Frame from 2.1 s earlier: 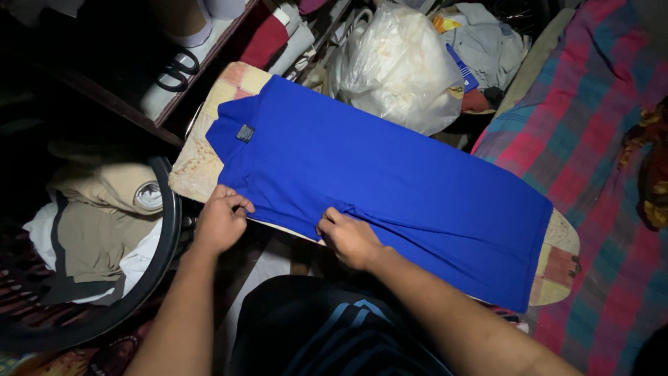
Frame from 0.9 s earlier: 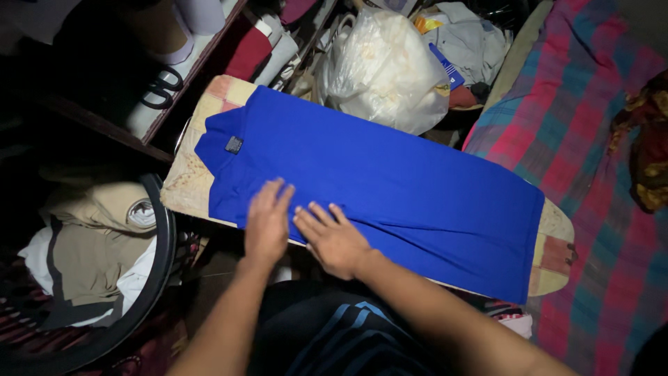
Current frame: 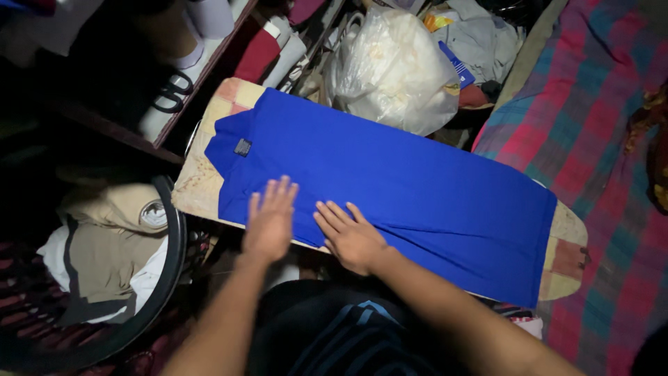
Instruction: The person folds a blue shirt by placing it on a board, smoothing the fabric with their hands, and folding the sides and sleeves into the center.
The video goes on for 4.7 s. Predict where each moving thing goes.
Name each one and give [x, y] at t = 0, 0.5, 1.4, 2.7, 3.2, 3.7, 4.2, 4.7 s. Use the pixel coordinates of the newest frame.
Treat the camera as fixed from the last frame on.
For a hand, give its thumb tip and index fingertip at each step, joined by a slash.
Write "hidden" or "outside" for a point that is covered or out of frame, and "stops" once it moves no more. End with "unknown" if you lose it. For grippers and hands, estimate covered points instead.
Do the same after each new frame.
left hand: [284, 212]/[296, 183] [297, 209]/[305, 186] [288, 207]/[293, 185] [254, 195]/[257, 165] [269, 190]/[266, 162] [295, 219]/[298, 193] [254, 199]/[256, 171] [258, 205]/[269, 173]
right hand: [329, 244]/[317, 213] [329, 246]/[315, 219] [316, 244]/[305, 217] [351, 258]/[339, 230] [339, 250]/[328, 219] [317, 247]/[306, 217] [342, 253]/[333, 223] [351, 265]/[330, 234]

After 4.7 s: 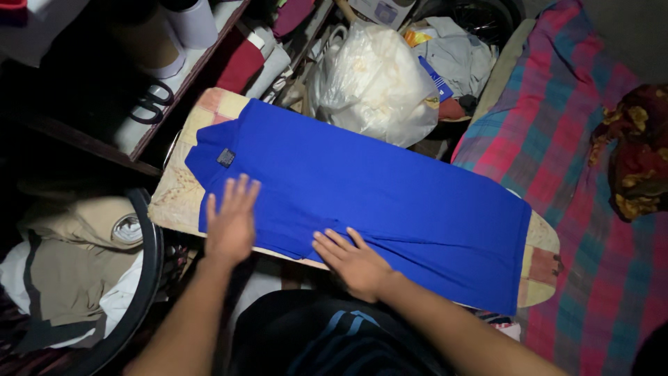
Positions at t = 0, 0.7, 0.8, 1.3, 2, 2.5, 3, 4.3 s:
left hand: [244, 213]/[255, 180] [255, 204]/[269, 181] [245, 196]/[254, 175] [290, 221]/[298, 196] [252, 177]/[260, 165] [249, 182]/[256, 167] [253, 185]/[258, 169] [255, 210]/[261, 181]
right hand: [338, 273]/[317, 242] [324, 259]/[310, 231] [338, 266]/[323, 238] [305, 245]/[298, 216] [205, 366]/[141, 308] outside/[123, 328] [256, 267]/[215, 245] [334, 255]/[330, 221]

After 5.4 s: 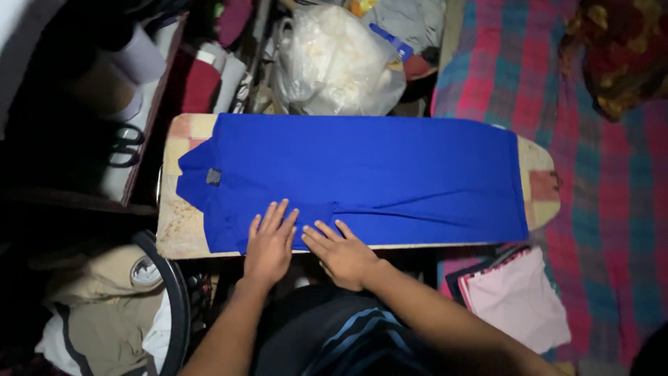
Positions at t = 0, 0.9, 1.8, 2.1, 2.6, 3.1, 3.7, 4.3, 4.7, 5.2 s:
left hand: [294, 230]/[296, 209] [372, 251]/[380, 232] [375, 256]/[372, 227] [363, 264]/[361, 243] [302, 278]/[301, 260] [220, 260]/[207, 253] [213, 253]/[196, 261] [202, 256]/[190, 260] [210, 261]/[199, 264] [209, 264]/[200, 266]
right hand: [324, 262]/[305, 234] [481, 222]/[486, 197] [492, 217]/[498, 191] [506, 228]/[511, 205] [482, 234]/[489, 213] [471, 239]/[490, 221] [503, 235]/[533, 236] [517, 230]/[520, 230] [523, 229]/[530, 226] [514, 233]/[524, 230]

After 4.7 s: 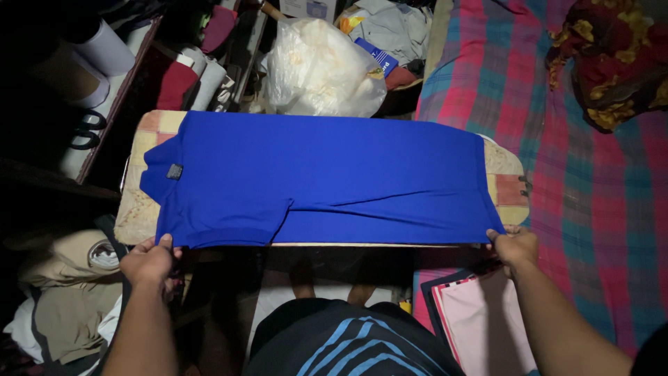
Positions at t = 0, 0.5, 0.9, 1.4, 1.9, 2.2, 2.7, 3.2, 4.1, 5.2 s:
blue polo shirt: [326, 181] [324, 182] [321, 180] [311, 173] [308, 174] [305, 175] [318, 183] [318, 183] [324, 202] [326, 213]
left hand: [170, 235]/[161, 238] [174, 240]/[165, 242] [184, 215]/[170, 212] [187, 200]/[178, 196] [181, 197]/[175, 198] [181, 200]/[176, 189] [197, 219]/[193, 194] [254, 211]/[255, 182] [326, 183]/[325, 164] [312, 174]/[316, 162]
right hand: [491, 232]/[498, 229] [484, 236]/[495, 235] [394, 222]/[397, 207] [275, 222]/[272, 200] [271, 217]/[271, 200] [263, 221]/[260, 200] [279, 239]/[280, 208] [359, 215]/[362, 191] [423, 127]/[421, 126] [423, 137]/[419, 132]

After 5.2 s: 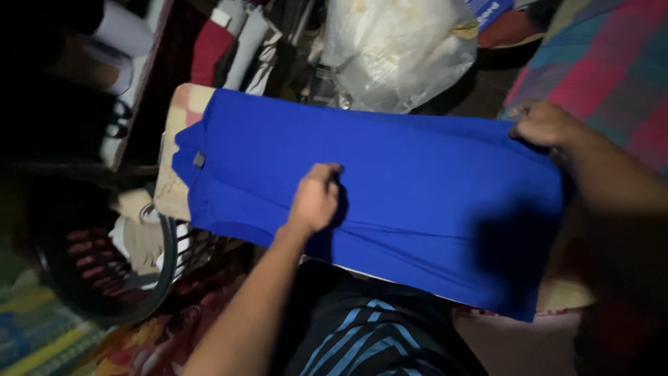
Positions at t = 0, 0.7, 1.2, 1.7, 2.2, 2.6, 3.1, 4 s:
blue polo shirt: [363, 193] [358, 191] [342, 187] [350, 172] [359, 191] [368, 203] [368, 203] [358, 199]
left hand: [328, 183]/[337, 168] [249, 84]/[242, 73] [255, 72]/[256, 71] [238, 48]/[243, 45] [230, 74]/[233, 64] [234, 117]/[238, 110] [235, 121]/[243, 118] [277, 91]/[275, 87]
right hand: [510, 133]/[509, 121] [526, 149]/[545, 137] [504, 121]/[509, 124] [556, 130]/[561, 125] [595, 191]/[600, 183] [586, 230]/[583, 219] [551, 234]/[556, 221] [416, 204]/[436, 172]

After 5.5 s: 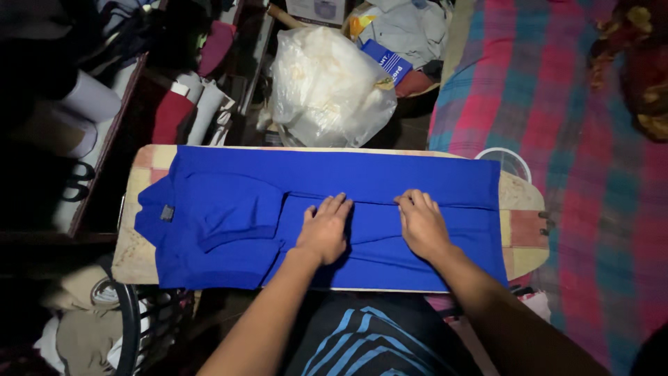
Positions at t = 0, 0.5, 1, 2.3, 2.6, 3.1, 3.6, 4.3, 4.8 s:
left hand: [340, 236]/[349, 199] [344, 243]/[347, 200] [343, 238]/[348, 200] [343, 237]/[345, 200] [346, 242]/[347, 203] [351, 193]/[349, 167] [205, 174]/[198, 151] [149, 162]/[152, 143] [170, 175]/[182, 151]
right hand: [401, 209]/[395, 201] [415, 194]/[406, 169] [463, 181]/[475, 157] [413, 181]/[419, 153] [465, 181]/[478, 158] [381, 189]/[387, 159] [378, 176]/[388, 149] [301, 177]/[303, 150] [305, 181]/[310, 152]

